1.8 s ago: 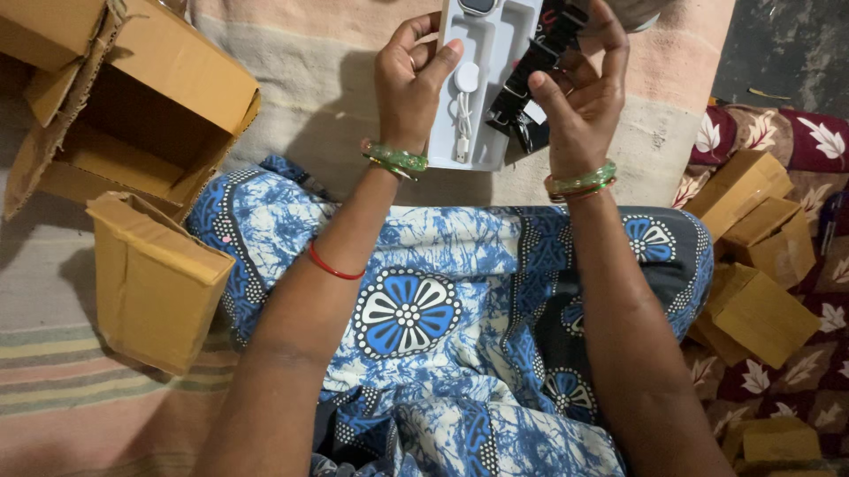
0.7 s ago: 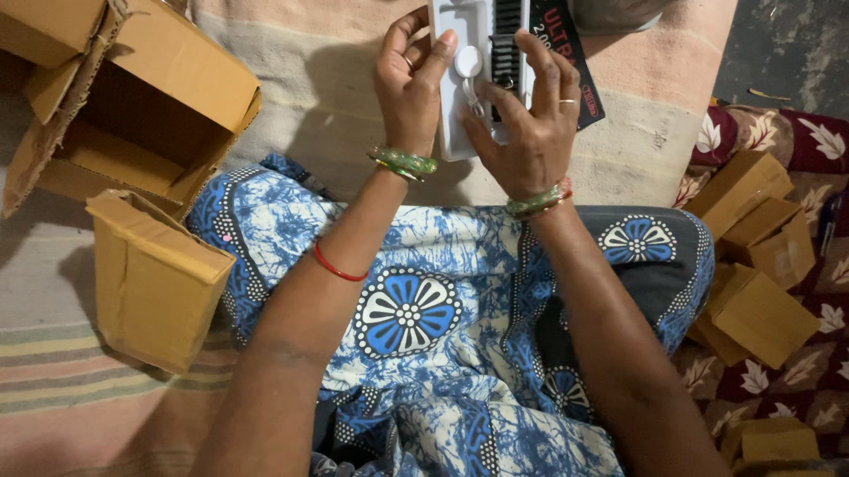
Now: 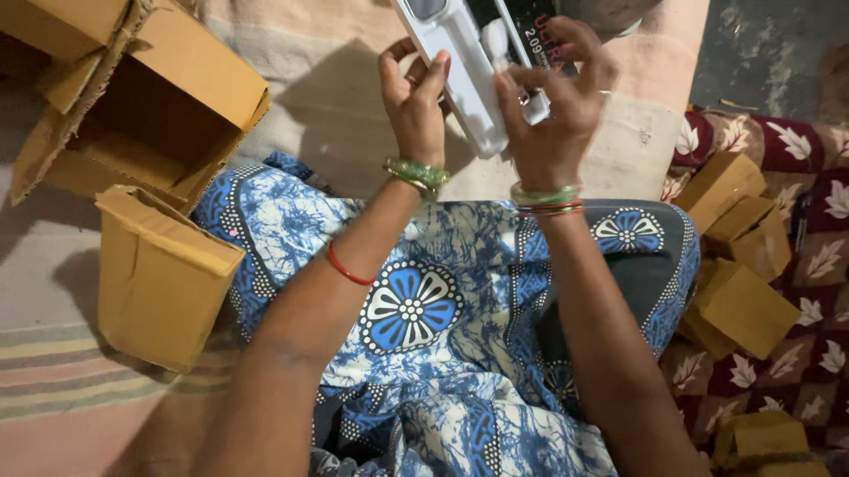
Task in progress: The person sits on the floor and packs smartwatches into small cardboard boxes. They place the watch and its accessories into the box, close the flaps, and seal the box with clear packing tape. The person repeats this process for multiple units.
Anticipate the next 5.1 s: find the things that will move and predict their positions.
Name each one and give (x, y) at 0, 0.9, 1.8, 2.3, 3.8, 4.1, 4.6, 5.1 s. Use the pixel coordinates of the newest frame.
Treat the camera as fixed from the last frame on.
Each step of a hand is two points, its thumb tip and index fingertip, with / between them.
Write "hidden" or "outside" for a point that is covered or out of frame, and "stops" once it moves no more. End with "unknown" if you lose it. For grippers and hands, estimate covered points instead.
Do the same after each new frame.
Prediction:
white plastic watch tray: (475, 64) (476, 57) (512, 74) (504, 68) (464, 64) (473, 70) (470, 69) (456, 66)
black watch strap: (494, 24) (497, 40) (535, 109) (527, 75) (488, 72) (498, 86) (493, 88) (477, 64)
white charging cable: (501, 56) (482, 101) (499, 121) (491, 116) (450, 106) (462, 112) (460, 107) (444, 95)
smartwatch body: (427, 7) outside outside outside (505, 11) outside outside outside
left hand: (438, 57)/(418, 45) (450, 63)/(431, 49) (485, 66)/(480, 35) (472, 63)/(471, 38) (437, 45)/(441, 26) (449, 53)/(453, 29) (443, 47)/(450, 26) (421, 34)/(424, 20)
right hand: (502, 77)/(516, 76) (521, 76)/(529, 42) (484, 24)/outside outside outside outside outside (522, 16)/(524, 2)

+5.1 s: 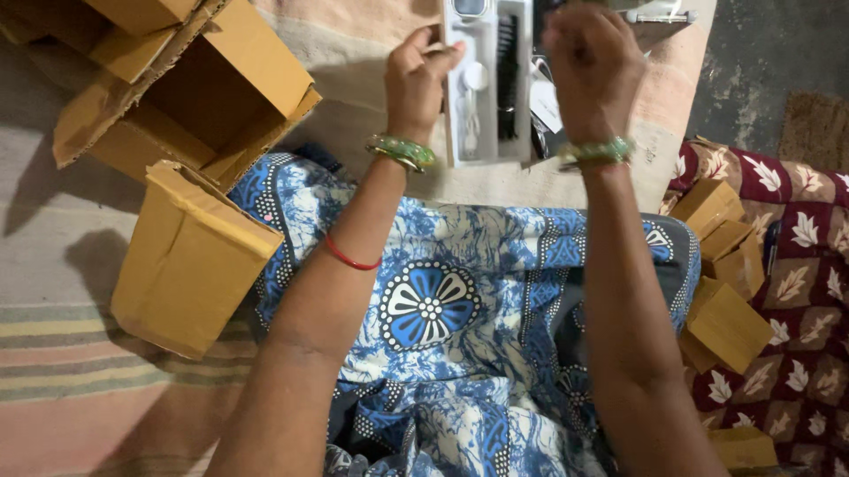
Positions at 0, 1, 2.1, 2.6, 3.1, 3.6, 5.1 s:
white plastic watch tray: (487, 77) (472, 78) (458, 108) hidden hidden hidden hidden
black watch strap: (507, 77) (488, 78) hidden hidden hidden hidden hidden
smartwatch body: (470, 7) (431, 18) hidden hidden hidden hidden hidden
white paper leaflet: (545, 103) (538, 69) hidden hidden hidden hidden hidden
black smartwatch box lid: (545, 113) (545, 113) (542, 57) (484, 73) (499, 62) (564, 74) (641, 134)
small cardboard box: (199, 98) (199, 98) (199, 98) (199, 98) (199, 98) (219, 78) (496, 126)
left hand: (457, 46)/(459, 33) (431, 71)/(426, 60) (432, 67)/(439, 60) (428, 39)/(440, 26) (464, 48)/(455, 33) (331, 79)/(249, 21) (424, 72)/(427, 26)
right hand: (556, 35)/(559, 22) (559, 89)/(564, 69) (508, 144)/(538, 67) (464, 186)/(496, 86) (530, 95)/(533, 82) (574, 106)/(562, 94) (676, 116)/(691, 112)

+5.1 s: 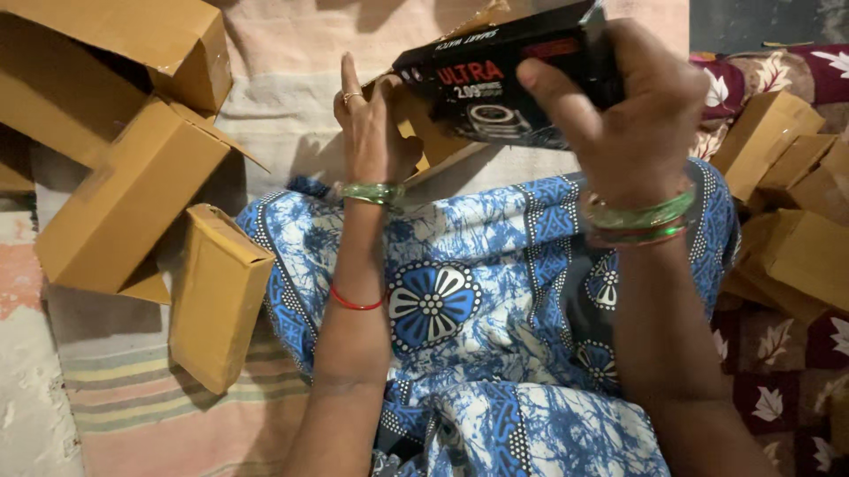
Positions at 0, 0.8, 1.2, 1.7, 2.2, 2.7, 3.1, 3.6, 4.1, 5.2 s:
black smartwatch box lid: (501, 86) (439, 106) (443, 108) (443, 108) (443, 108) (446, 110) (434, 115) (435, 112) hidden hidden
small cardboard box: (438, 119) (435, 110) (445, 102) (445, 102) (446, 101) (438, 105) (435, 107) (441, 115) (437, 114) (436, 89)
left hand: (381, 95)/(371, 58) (393, 146)/(390, 81) (372, 148)/(387, 86) (375, 140)/(385, 87) (380, 114)/(388, 79) (384, 132)/(376, 69) (395, 127)/(384, 79) (418, 156)/(388, 117) (405, 137)/(395, 124) (398, 173)/(391, 90)
right hand: (541, 55)/(563, 44) (477, 80)/(476, 92) (508, 100)/(506, 86) (507, 101)/(516, 85) (510, 82)/(518, 77) (492, 87)/(518, 62) (469, 135)/(487, 102) (489, 124)/(523, 53) (484, 113)/(528, 84) (444, 67)/(476, 22)

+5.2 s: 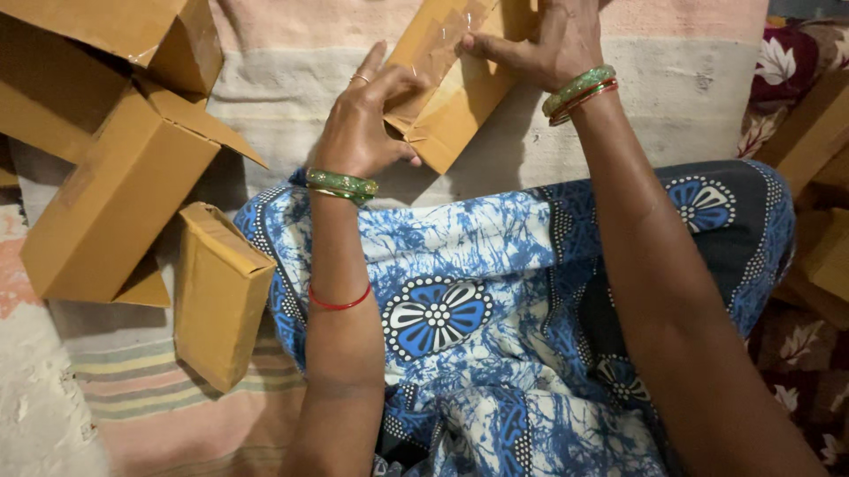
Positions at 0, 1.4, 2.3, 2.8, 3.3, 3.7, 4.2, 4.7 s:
small cardboard box: (464, 73) (442, 72) (444, 57) (457, 51) (456, 47) (456, 50) (460, 54) (450, 60)
strip of clear tape: hidden hidden hidden hidden hidden hidden (577, 11) (438, 55)
left hand: (415, 163)/(414, 72) (385, 96)/(379, 123) (440, 105)/(436, 52) (465, 128)/(444, 59) (477, 128)/(447, 51) (477, 121)/(443, 52) (465, 121)/(397, 3) (423, 114)/(385, 7)
right hand: (475, 46)/outside (463, 70)/outside (488, 48)/outside unknown

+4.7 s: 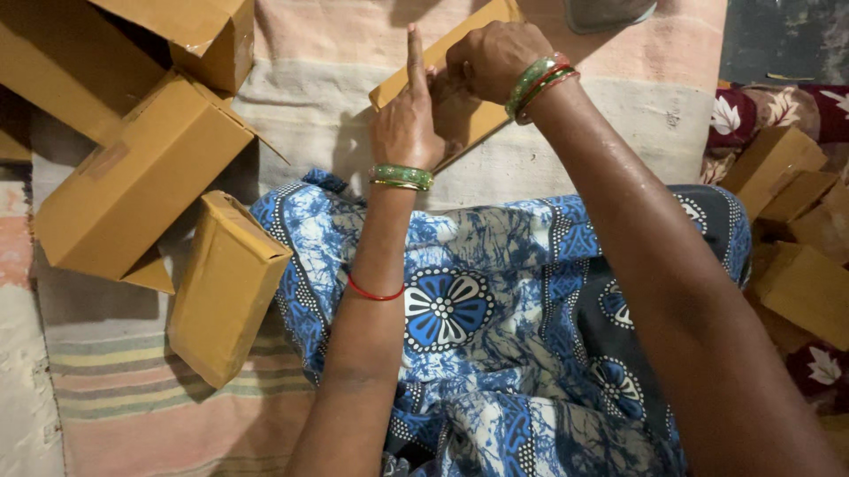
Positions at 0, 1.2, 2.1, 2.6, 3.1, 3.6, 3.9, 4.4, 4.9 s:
small cardboard box: (458, 82) (450, 83) (469, 79) (468, 85) (499, 63) (482, 123) (485, 120) stops
strip of clear tape: (448, 77) (451, 77) (466, 74) (474, 73) hidden hidden hidden hidden hidden
left hand: (429, 131)/(403, 31) (451, 137)/(374, 32) (404, 123)/(391, 115) (415, 120)/(397, 104) (408, 113)/(397, 59) (408, 116)/(393, 107) (409, 114)/(401, 112) stops
right hand: (462, 76)/(460, 69) outside/(515, 5) (398, 66)/(418, 2) outside/(541, 16) outside/(584, 7) (502, 99)/(510, 53) (431, 119)/(434, 71) (529, 95)/(563, 49) (525, 97)/(558, 51)

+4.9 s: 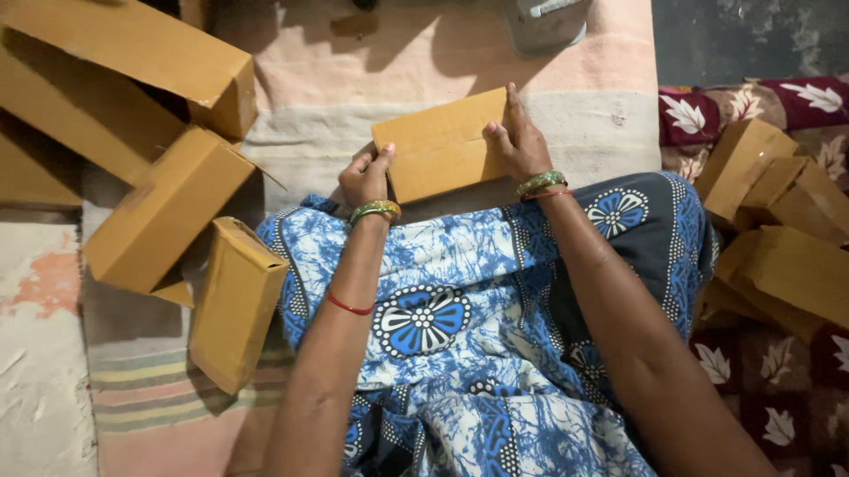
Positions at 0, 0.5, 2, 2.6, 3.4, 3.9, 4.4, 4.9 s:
small cardboard box: (444, 144) (465, 117) (469, 134) (487, 159) (789, 221) outside stops
small cardboard box: (168, 211) (168, 211) (168, 211) (168, 211) (168, 211) (180, 229) (321, 97) (455, 103)
strip of clear tape: hidden hidden (475, 123) (493, 146) hidden hidden hidden hidden
left hand: (389, 147)/(383, 149) (388, 162)/(382, 121) (416, 147)/(403, 141) (419, 160)/(412, 144) (263, 181)/(262, 202) (199, 188)/(205, 181) (405, 172)/(383, 164) (446, 152)/(436, 175)
right hand: (490, 125)/(514, 83) (582, 97)/(558, 95) (515, 117)/(533, 73) (544, 125)/(568, 112) (810, 205)/(815, 203) (732, 174)/(780, 160) (619, 165)/(654, 133) (498, 171)/(500, 131)

